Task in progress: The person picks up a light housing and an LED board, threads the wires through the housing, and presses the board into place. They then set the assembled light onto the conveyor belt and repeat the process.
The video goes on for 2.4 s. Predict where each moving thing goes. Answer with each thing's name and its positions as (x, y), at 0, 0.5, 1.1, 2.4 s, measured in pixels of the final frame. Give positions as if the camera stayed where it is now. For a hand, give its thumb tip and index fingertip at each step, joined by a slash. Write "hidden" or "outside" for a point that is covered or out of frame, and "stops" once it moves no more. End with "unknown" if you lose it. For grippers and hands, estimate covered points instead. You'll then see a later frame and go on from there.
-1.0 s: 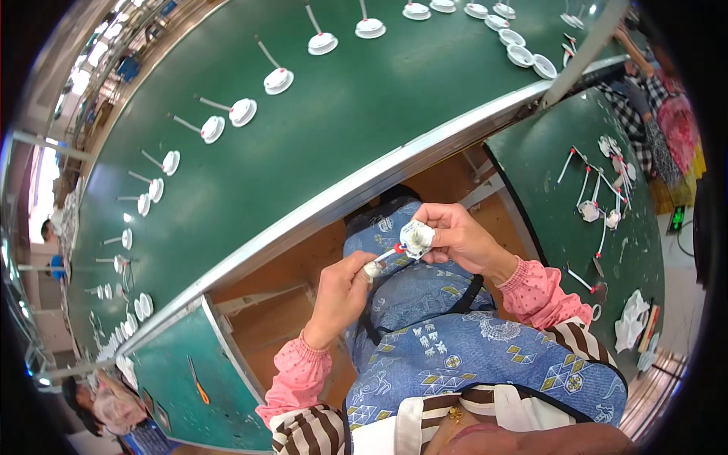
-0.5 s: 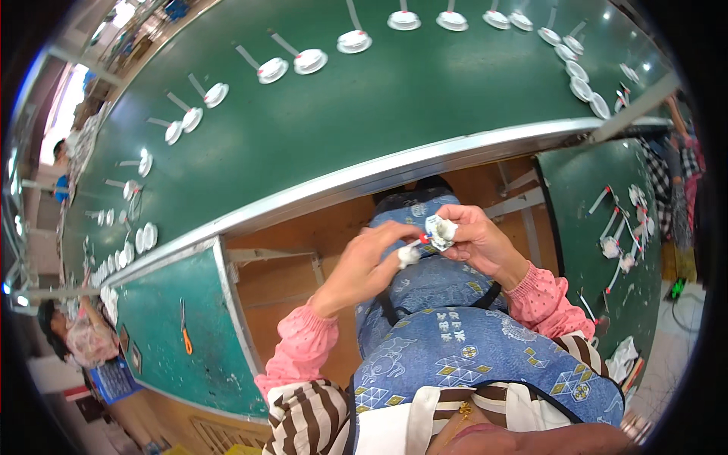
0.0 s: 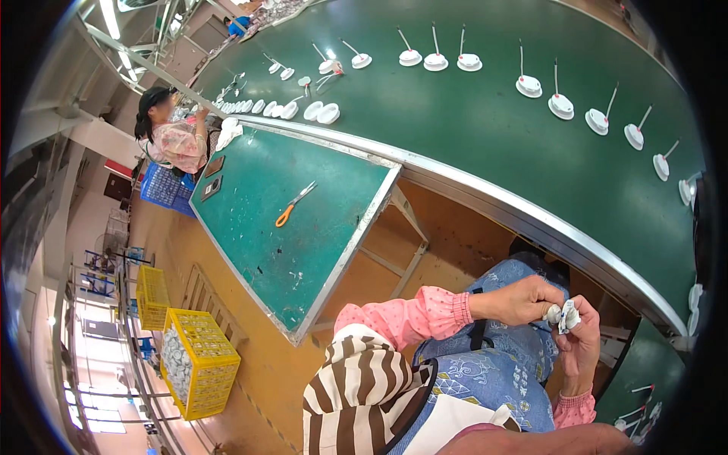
LED board with sleeved wires: (568, 316) (589, 286) (571, 232) (613, 307)
small white wad: (553, 314) (419, 188) (335, 129) (527, 137)
white round light housing: (328, 114) (328, 114) (328, 114) (545, 120)
left hand: (554, 317)/(555, 321) (503, 271)/(510, 264) (331, 132)/(321, 98) (528, 140)/(536, 108)
right hand: (571, 315)/(569, 313) (594, 282)/(590, 279) (580, 231)/(575, 232) (616, 315)/(615, 303)

